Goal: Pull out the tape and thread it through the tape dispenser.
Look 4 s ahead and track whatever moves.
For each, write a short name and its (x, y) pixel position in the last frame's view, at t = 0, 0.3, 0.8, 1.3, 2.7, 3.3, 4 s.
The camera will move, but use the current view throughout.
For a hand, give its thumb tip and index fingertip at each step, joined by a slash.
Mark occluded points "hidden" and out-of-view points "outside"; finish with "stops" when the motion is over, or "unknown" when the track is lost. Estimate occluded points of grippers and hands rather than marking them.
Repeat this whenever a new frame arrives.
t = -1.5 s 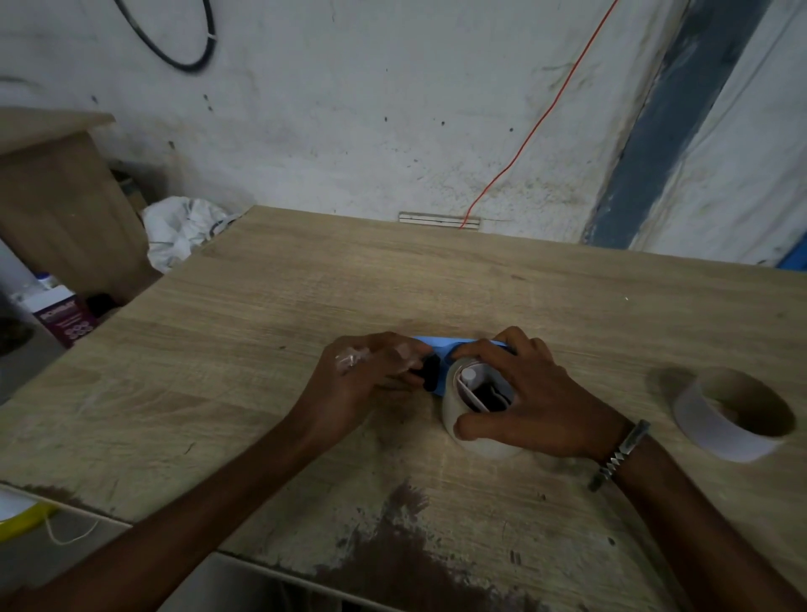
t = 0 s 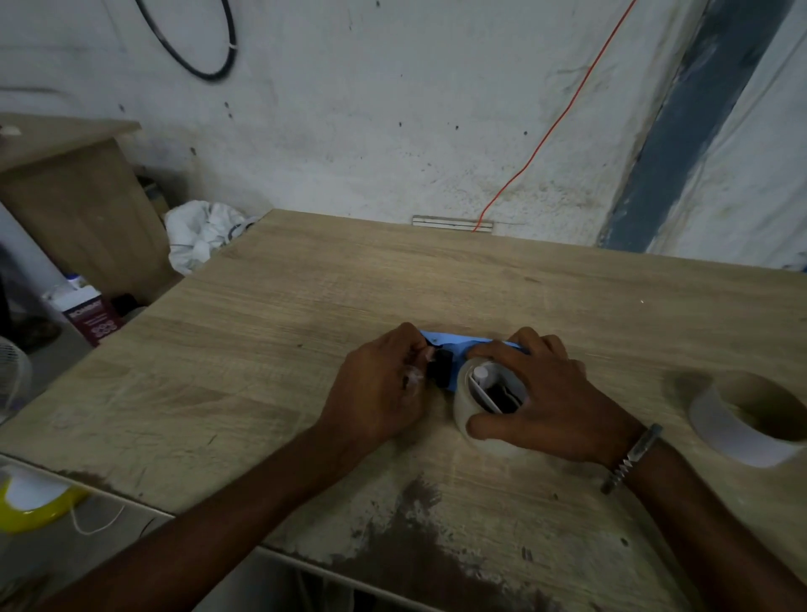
blue tape dispenser with clear tape roll: (474, 381) (476, 379) (473, 376) (471, 380) (460, 371) (434, 364) (447, 357)
crumpled strip of clear tape: (414, 375) (416, 343) (410, 350) (396, 354) (369, 335) (341, 309) (320, 329)
left hand: (423, 354)/(417, 359) (424, 338)/(416, 355) (424, 353)/(415, 360) (414, 345)/(407, 352) (383, 329)/(379, 334) (353, 306)/(352, 310) (315, 327)/(316, 326)
right hand: (471, 429)/(465, 352) (471, 431)/(457, 353) (460, 421)/(451, 349) (460, 430)/(453, 356) (440, 424)/(472, 322) (428, 415)/(464, 321) (426, 402)/(460, 314)

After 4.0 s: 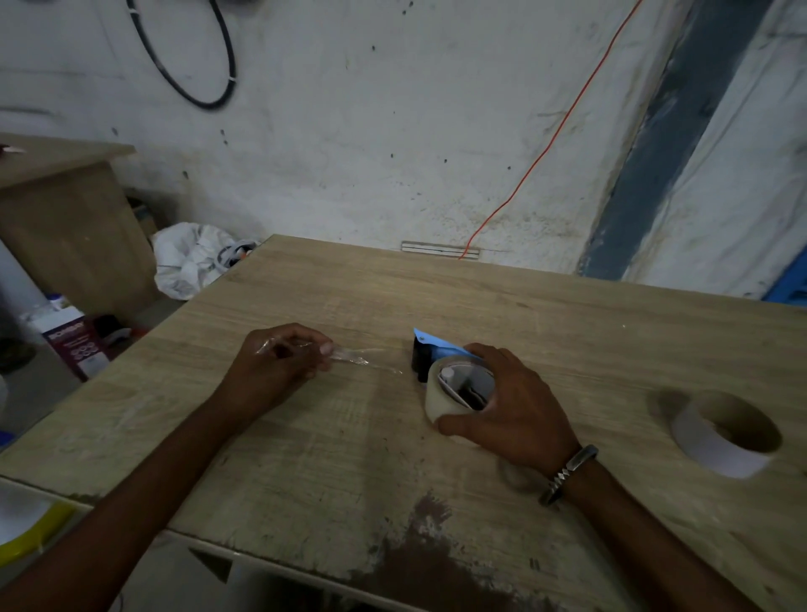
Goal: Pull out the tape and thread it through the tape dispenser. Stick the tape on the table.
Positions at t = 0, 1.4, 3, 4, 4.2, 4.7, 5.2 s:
blue tape dispenser with clear tape roll: (454, 379) (448, 424) hidden outside outside (419, 542) (492, 434)
crumpled strip of clear tape: (330, 352) (373, 313) (255, 456) (276, 442) (259, 439) (263, 429) (270, 415)
left hand: (326, 350)/(327, 349) (411, 329)/(445, 345) (296, 480)/(306, 463) (292, 434)/(255, 403) (233, 389)/(242, 430) (360, 497)/(383, 450) (392, 451)/(403, 434)
right hand: (435, 422)/(465, 338) (445, 422)/(466, 368) unknown

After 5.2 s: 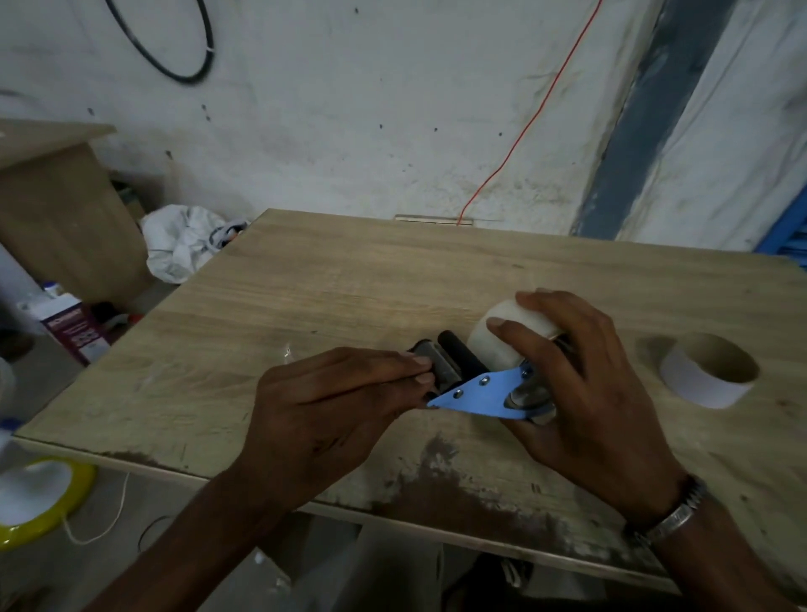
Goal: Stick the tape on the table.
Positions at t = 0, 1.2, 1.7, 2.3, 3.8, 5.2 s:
blue tape dispenser with clear tape roll: (494, 372) (471, 396) (471, 431) (481, 433) (497, 382) (547, 411)
left hand: (405, 384)/(415, 369) (412, 361)/(425, 359) (403, 345)/(412, 348) (444, 314)/(444, 323) (406, 268)/(412, 271) (441, 323)/(425, 305)
right hand: (501, 407)/(501, 322) (489, 430)/(471, 350) (504, 509)/(475, 386) (463, 436)/(444, 388) (536, 406)/(509, 390) (543, 358)/(532, 382)

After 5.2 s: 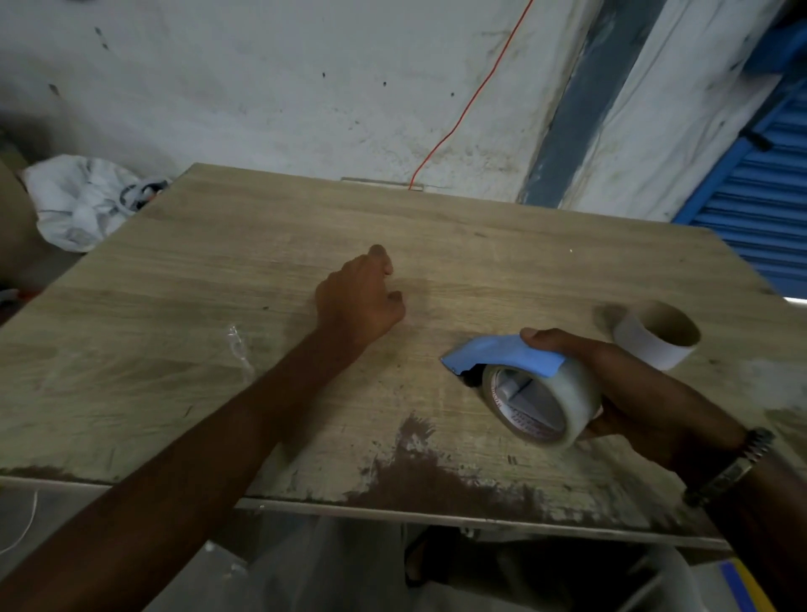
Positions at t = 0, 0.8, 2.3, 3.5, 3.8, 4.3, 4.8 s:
blue tape dispenser with clear tape roll: (527, 385) (531, 378) (715, 369) (494, 270) (495, 278) stops
left hand: (408, 296)/(390, 276) (451, 328)/(436, 276) (465, 346)/(453, 288) (468, 272)/(446, 243) (478, 280)/(447, 248) (483, 298)/(465, 259) (511, 309)/(479, 251)
right hand: (525, 332)/(511, 356) (521, 333)/(511, 366) (668, 303)/(661, 333) (527, 241)/(476, 257) (508, 253)/(476, 265) (519, 251)/(475, 261) (519, 273)/(484, 273)

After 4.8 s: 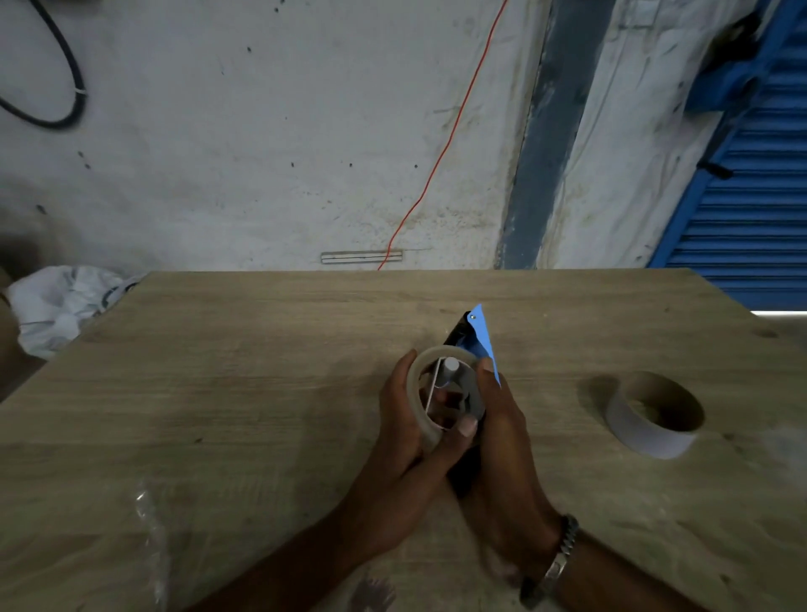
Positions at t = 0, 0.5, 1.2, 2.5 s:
blue tape dispenser with clear tape roll: (456, 376) (483, 374) (522, 440) (555, 453)
left hand: (468, 422)/(428, 351) (472, 438)/(439, 357) (518, 500)/(501, 405) (556, 468)/(498, 400)
right hand: (478, 368)/(442, 368) (492, 392)/(489, 355) (534, 414)/(561, 454) (626, 453)/(640, 434)

